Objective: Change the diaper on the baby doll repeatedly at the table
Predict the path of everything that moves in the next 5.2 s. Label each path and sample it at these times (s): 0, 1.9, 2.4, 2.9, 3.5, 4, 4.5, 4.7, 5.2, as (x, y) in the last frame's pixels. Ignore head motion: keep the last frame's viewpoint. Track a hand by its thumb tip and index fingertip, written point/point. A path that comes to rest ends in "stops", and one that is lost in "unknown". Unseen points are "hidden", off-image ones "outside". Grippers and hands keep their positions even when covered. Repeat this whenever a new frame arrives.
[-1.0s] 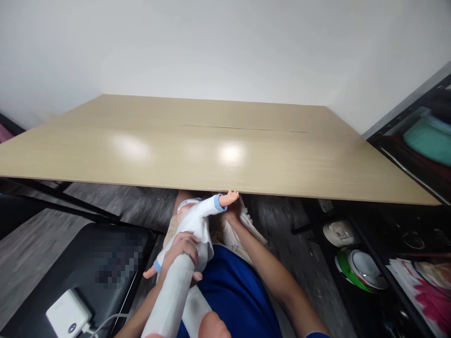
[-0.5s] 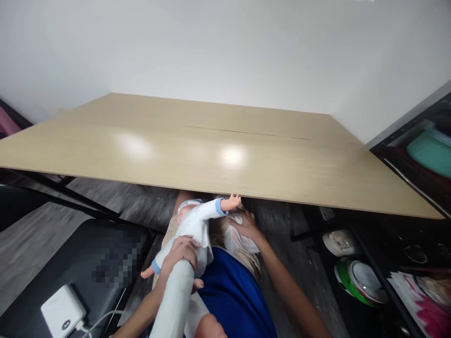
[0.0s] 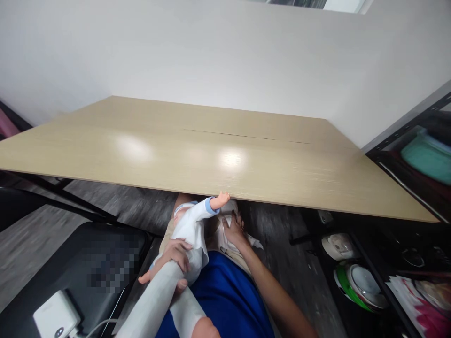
baby doll in white outfit: (185, 246) hidden (180, 259) (165, 258) (209, 207) (229, 180) (231, 164) (231, 156) (232, 137)
left hand: (188, 281)/(184, 272) (160, 259)/(162, 241) unknown

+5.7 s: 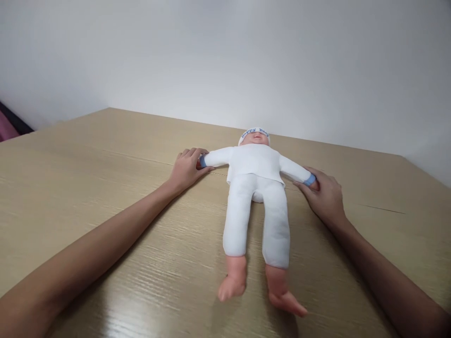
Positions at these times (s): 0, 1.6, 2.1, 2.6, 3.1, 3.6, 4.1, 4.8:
baby doll in white outfit: (256, 178) (260, 199) stops
left hand: (212, 167)/(207, 155) outside outside unknown
right hand: (298, 181)/(301, 169) outside outside unknown

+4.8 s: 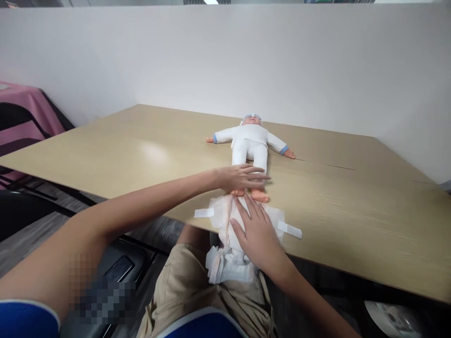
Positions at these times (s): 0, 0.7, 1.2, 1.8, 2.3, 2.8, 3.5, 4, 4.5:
baby doll in white outfit: (250, 145) (247, 126) (259, 121) (247, 128) (252, 133) (247, 142) (247, 142) (246, 161) (246, 161)
white disposable diaper: (236, 242) (242, 206) (243, 187) (243, 166) (243, 166) (243, 166) (243, 168) (251, 143) (248, 152)
left hand: (241, 187)/(263, 189) (270, 151)/(279, 143) (271, 127)/(274, 117) (270, 146)/(273, 135) (262, 127)/(268, 121) (220, 177)/(230, 173) (229, 186)/(231, 176) (239, 129)/(237, 135) (242, 137)/(236, 145)
right hand: (233, 218)/(235, 198) (234, 185)/(234, 173) unknown

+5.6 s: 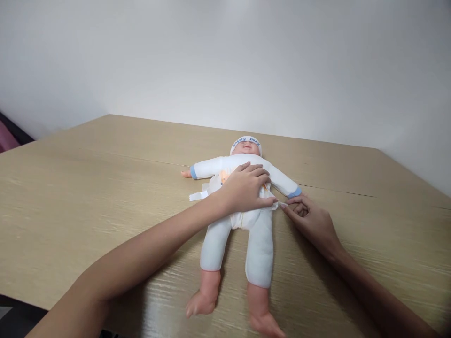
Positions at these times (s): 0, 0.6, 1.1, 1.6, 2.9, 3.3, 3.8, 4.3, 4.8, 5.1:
white disposable diaper: (243, 207) (244, 208) (242, 208) (242, 204) (234, 197) (235, 198) (236, 199) (234, 200) (239, 197) (240, 195)
left hand: (275, 200)/(272, 187) (275, 201)/(272, 185) (271, 199)/(274, 164) (261, 179)/(267, 161) (229, 170)/(226, 167) (226, 172)/(223, 171) (227, 169)/(223, 177) (221, 189)/(226, 184) (233, 219)/(220, 216) (233, 218)/(218, 221)
right hand: (280, 203)/(287, 205) (287, 200)/(296, 213) (258, 176)/(266, 185) (269, 199)/(257, 182) (224, 182)/(225, 169) (234, 173)/(230, 162) (235, 171)/(230, 155) (245, 203)/(234, 202) (249, 226)/(250, 227) (244, 226)/(243, 225)

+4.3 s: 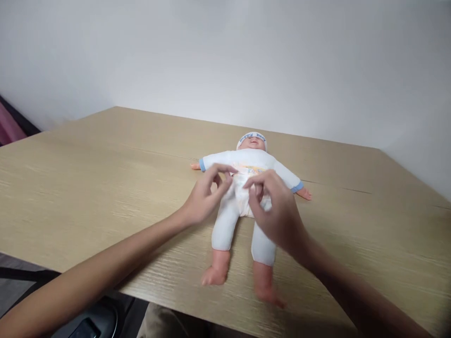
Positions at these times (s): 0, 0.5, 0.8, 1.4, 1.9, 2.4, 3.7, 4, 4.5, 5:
left hand: (232, 180)/(236, 176) (241, 209)/(229, 206) (240, 207)/(227, 210) (239, 205)/(228, 207) (238, 206)/(223, 198) (238, 204)/(228, 192) (241, 203)/(240, 200) (241, 204)/(238, 200) (241, 202)/(239, 199) (239, 200)/(237, 198)
right hand: (255, 193)/(246, 191) (256, 215)/(256, 216) (250, 216)/(249, 215) (250, 217)/(251, 213) (254, 215)/(254, 204) (249, 222)/(249, 212) (261, 209)/(260, 212) (259, 209)/(258, 211) (259, 209)/(258, 212) (261, 209)/(261, 210)

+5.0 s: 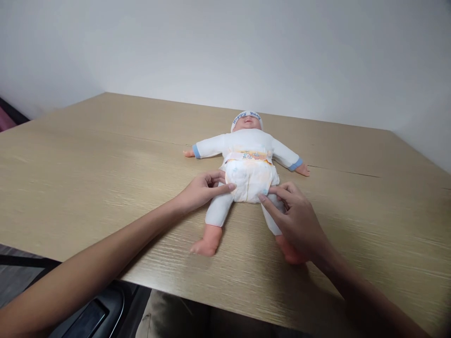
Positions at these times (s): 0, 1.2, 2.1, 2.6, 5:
baby doll in white outfit: (249, 164) (301, 234) outside outside outside
white disposable diaper: (249, 177) (330, 276) outside outside outside
left hand: (238, 185)/(235, 183) (225, 201)/(213, 187) outside outside outside

